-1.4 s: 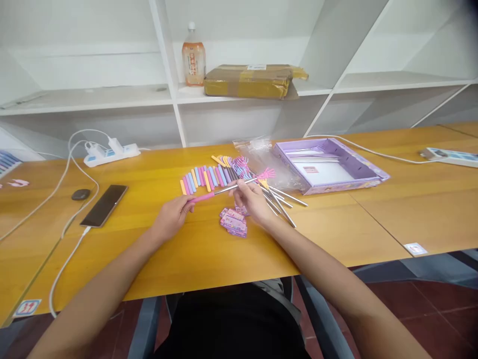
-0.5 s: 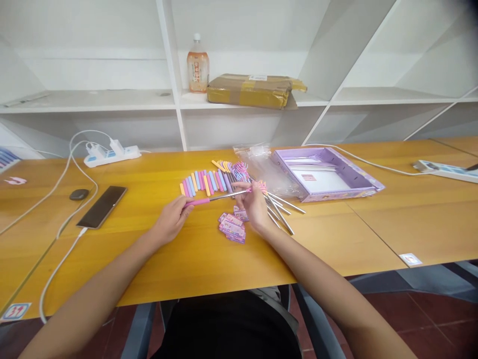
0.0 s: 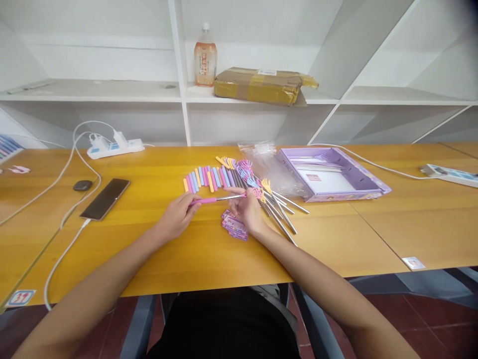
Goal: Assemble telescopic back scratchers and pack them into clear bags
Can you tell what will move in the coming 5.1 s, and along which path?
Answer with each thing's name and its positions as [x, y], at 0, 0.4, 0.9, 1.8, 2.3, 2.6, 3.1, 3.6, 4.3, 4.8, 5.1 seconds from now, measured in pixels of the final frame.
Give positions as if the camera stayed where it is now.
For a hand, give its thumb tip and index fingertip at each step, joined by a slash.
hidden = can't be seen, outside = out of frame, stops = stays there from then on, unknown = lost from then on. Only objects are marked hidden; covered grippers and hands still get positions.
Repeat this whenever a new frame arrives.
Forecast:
pink telescopic back scratcher: [224, 198] [223, 200] [224, 203] [218, 210] [217, 215] [219, 210] [228, 204] [229, 206] [216, 212] [206, 220] [205, 219]
left hand: [199, 203]/[201, 202] [201, 205]/[203, 205] [204, 205]/[206, 206] [198, 216]/[194, 214] [204, 216]/[196, 221] [183, 209]/[174, 216] [128, 206]/[121, 215] [133, 207]/[124, 218] [196, 210]/[194, 216] [187, 218]/[184, 224] [171, 215]/[168, 222]
right hand: [250, 184]/[222, 190] [244, 190]/[219, 196] [243, 191]/[216, 198] [240, 206]/[235, 207] [238, 213]/[241, 219] [256, 207]/[255, 211] [324, 199]/[326, 202] [329, 204]/[319, 199] [235, 212]/[232, 216] [224, 220]/[228, 226] [244, 217]/[243, 220]

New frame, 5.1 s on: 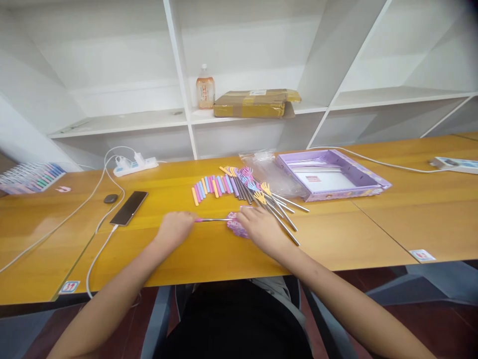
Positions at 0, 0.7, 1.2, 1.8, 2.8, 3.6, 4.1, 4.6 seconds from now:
pink telescopic back scratcher: [213, 220] [230, 219] [233, 213] [224, 217] [222, 223] [236, 220] [244, 226] [236, 229]
left hand: [184, 218]/[182, 225] [147, 222]/[141, 232] [153, 221]/[149, 228] [206, 218]/[205, 223] [208, 223]/[205, 229] [154, 226]/[149, 236] [159, 231]/[154, 240] [178, 237]/[173, 245]
right hand: [247, 217]/[246, 220] [320, 209]/[322, 212] unknown

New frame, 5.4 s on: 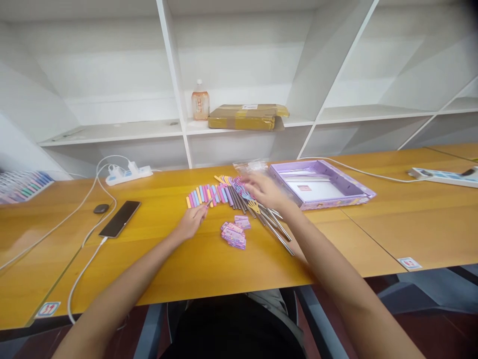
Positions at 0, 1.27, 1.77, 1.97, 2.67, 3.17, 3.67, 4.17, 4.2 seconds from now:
pink telescopic back scratcher: [209, 202] [211, 201] [215, 213] [214, 211] [228, 209] [223, 219] stops
clear plastic bag: hidden [240, 178] [201, 218] [199, 215] [167, 200] [169, 200] [178, 190] [166, 193] [166, 193]
left hand: [208, 208]/[202, 219] [211, 214]/[210, 216] [218, 221]/[218, 225] [218, 222]/[216, 229] [181, 194]/[185, 202] [183, 194]/[184, 201] [200, 205]/[201, 206] [195, 202]/[197, 204] [197, 203]/[198, 205]
right hand: [244, 189]/[241, 186] [248, 187]/[250, 192] [218, 228]/[217, 220] [221, 214]/[221, 209] [230, 207]/[231, 218] [224, 218]/[235, 229] [223, 220]/[220, 219] [224, 220]/[225, 225] [223, 221]/[224, 225]

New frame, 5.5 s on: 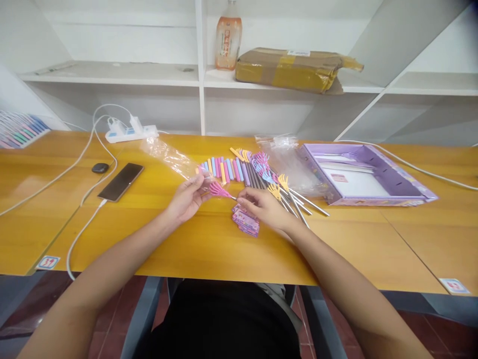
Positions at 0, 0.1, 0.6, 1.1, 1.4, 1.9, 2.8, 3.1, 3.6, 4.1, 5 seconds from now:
pink telescopic back scratcher: [237, 199] [237, 200] [235, 200] [211, 180] [212, 181] [204, 185] [206, 185] [210, 185] [214, 186] [216, 187] [222, 192]
clear plastic bag: [178, 163] [180, 161] [187, 160] [178, 164] [183, 165] [198, 177] [204, 183] [207, 179] [212, 180] [213, 179] [220, 186]
left hand: [204, 174]/[207, 176] [206, 175]/[208, 176] [219, 191]/[218, 189] [189, 163]/[188, 168] [203, 173]/[203, 176] [227, 200]/[226, 203] [222, 191]/[220, 198] [231, 204]/[226, 206] [236, 217]/[230, 216] [233, 212]/[230, 212] [228, 206]/[228, 208]
right hand: [239, 199]/[241, 205] [238, 199]/[241, 204] [235, 201]/[237, 204] [241, 197]/[237, 193] [240, 197]/[239, 191] [230, 208]/[229, 198] [234, 210]/[228, 201] [232, 213]/[230, 212] [229, 207]/[235, 199] [231, 208]/[236, 204] [231, 219]/[236, 218]

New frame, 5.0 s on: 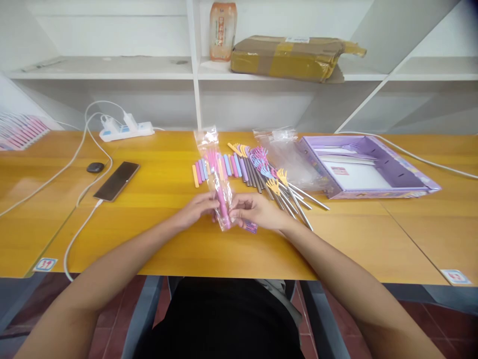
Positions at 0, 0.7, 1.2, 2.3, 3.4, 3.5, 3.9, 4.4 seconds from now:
pink telescopic back scratcher: [219, 189] [214, 244] [220, 269] [222, 277] [224, 278] stops
clear plastic bag: [217, 182] [215, 246] [221, 269] [223, 277] [224, 275] stops
pink and purple label card: hidden hidden [247, 209] [232, 202] [232, 209] [232, 208] [232, 210] [232, 216]
left hand: [225, 203]/[226, 206] [206, 179]/[204, 190] [223, 196]/[219, 208] [235, 219]/[236, 207] [232, 219]/[238, 201] [232, 220]/[235, 201] [233, 220]/[233, 202] [234, 224]/[233, 211]
right hand: [227, 216]/[234, 215] [238, 206]/[249, 204] [242, 215]/[248, 208] [231, 199]/[240, 197] [235, 196]/[237, 200] stops

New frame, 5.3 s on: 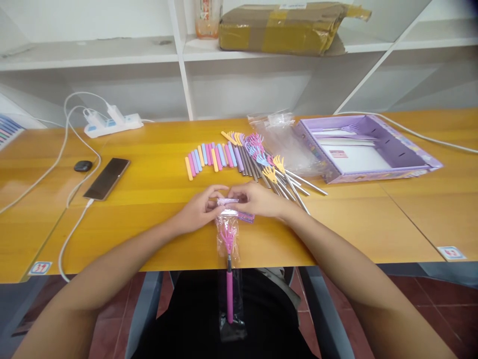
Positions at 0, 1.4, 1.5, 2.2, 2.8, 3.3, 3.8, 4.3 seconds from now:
pink telescopic back scratcher: [229, 273] [238, 161] [292, 109] [332, 137] hidden hidden hidden hidden
clear plastic bag: [229, 271] [238, 165] [291, 102] [331, 133] hidden hidden hidden hidden
pink and purple label card: [228, 204] [208, 123] [283, 38] [328, 106] hidden hidden hidden hidden
left hand: [227, 209]/[229, 193] [202, 178]/[207, 170] [204, 180]/[210, 174] [207, 182]/[213, 179] [209, 184]/[215, 181] [192, 180]/[194, 176] [187, 171]/[185, 173] [179, 175]/[177, 171]
right hand: [224, 208]/[231, 206] [244, 182]/[241, 173] [286, 132]/[288, 119] [329, 149]/[329, 146] [333, 165]/[323, 160] [330, 155]/[329, 158] [302, 150]/[307, 160] [276, 166]/[288, 171]

